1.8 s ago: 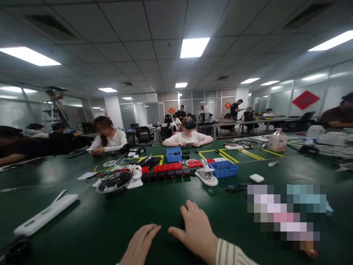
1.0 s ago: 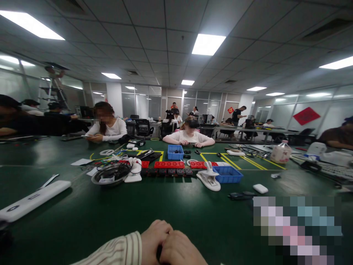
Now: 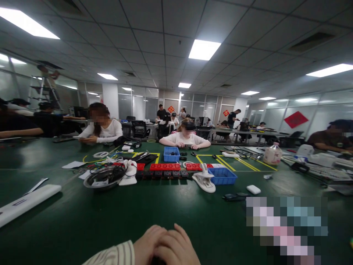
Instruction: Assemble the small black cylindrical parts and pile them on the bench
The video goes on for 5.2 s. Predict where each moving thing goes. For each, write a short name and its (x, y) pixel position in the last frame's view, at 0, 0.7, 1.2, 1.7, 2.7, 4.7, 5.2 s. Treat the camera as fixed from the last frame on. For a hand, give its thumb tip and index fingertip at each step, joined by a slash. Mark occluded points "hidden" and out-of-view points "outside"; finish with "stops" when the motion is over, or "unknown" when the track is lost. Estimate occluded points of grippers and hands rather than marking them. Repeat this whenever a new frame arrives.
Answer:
small black cylindrical part: (158, 261) (158, 262) (157, 262) (159, 264) outside hidden hidden
right hand: (158, 261)/(154, 254) outside (154, 264)/(158, 254) outside outside/(161, 251) unknown

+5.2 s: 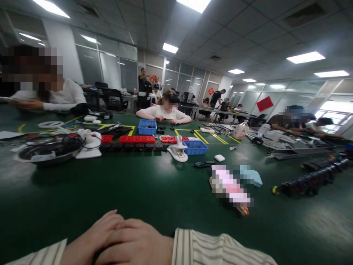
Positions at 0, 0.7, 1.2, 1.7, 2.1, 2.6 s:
left hand: outside/(131, 228) outside outside/(130, 247) outside/(130, 233) outside/(125, 236) unknown
right hand: outside outside outside/(110, 247) outside/(94, 256) outside/(107, 246) outside/(107, 237)

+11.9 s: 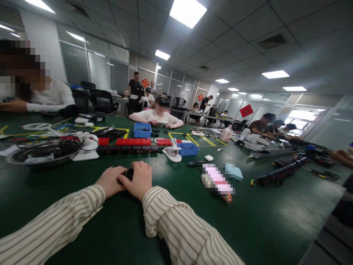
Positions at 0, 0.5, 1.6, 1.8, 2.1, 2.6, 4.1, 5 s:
small black cylindrical part: (129, 176) (125, 177) (125, 178) (123, 181) (126, 178) (123, 181) (129, 180) (125, 181)
left hand: (127, 183)/(129, 174) (127, 185)/(130, 174) (124, 186)/(130, 178) (124, 187)/(130, 174) (127, 186)/(126, 177) (126, 187)/(128, 179) (119, 163)/(112, 174) (126, 189)/(127, 182)
right hand: (118, 177)/(131, 166) (118, 178)/(128, 163) (121, 181)/(126, 172) (122, 184)/(120, 177) (118, 178)/(131, 167) (123, 182)/(120, 177) (146, 162)/(145, 167) (123, 184)/(126, 175)

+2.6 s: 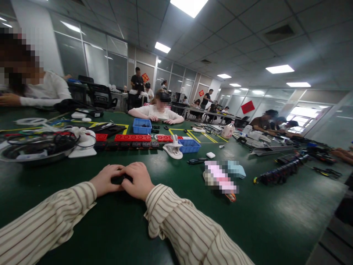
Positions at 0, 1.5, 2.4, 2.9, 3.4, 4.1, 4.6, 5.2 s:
left hand: (125, 186)/(127, 177) (117, 160)/(110, 172) (125, 187)/(126, 180) (126, 185)/(128, 175) (127, 188)/(129, 170) (127, 187)/(129, 169) (124, 187)/(129, 177) (125, 187)/(127, 178)
right hand: (121, 181)/(119, 175) (146, 159)/(145, 164) (121, 182)/(124, 173) (117, 180)/(129, 170) (120, 179)/(126, 162) (120, 179)/(125, 167) (121, 184)/(122, 178) (117, 180)/(129, 171)

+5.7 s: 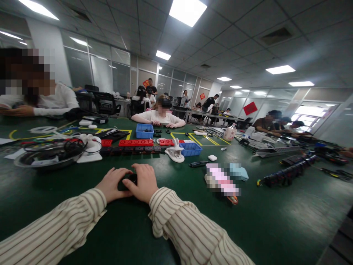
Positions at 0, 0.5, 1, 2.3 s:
right hand: (123, 181)/(131, 168) (127, 185)/(121, 181) (125, 182)/(133, 172) (126, 190)/(120, 179)

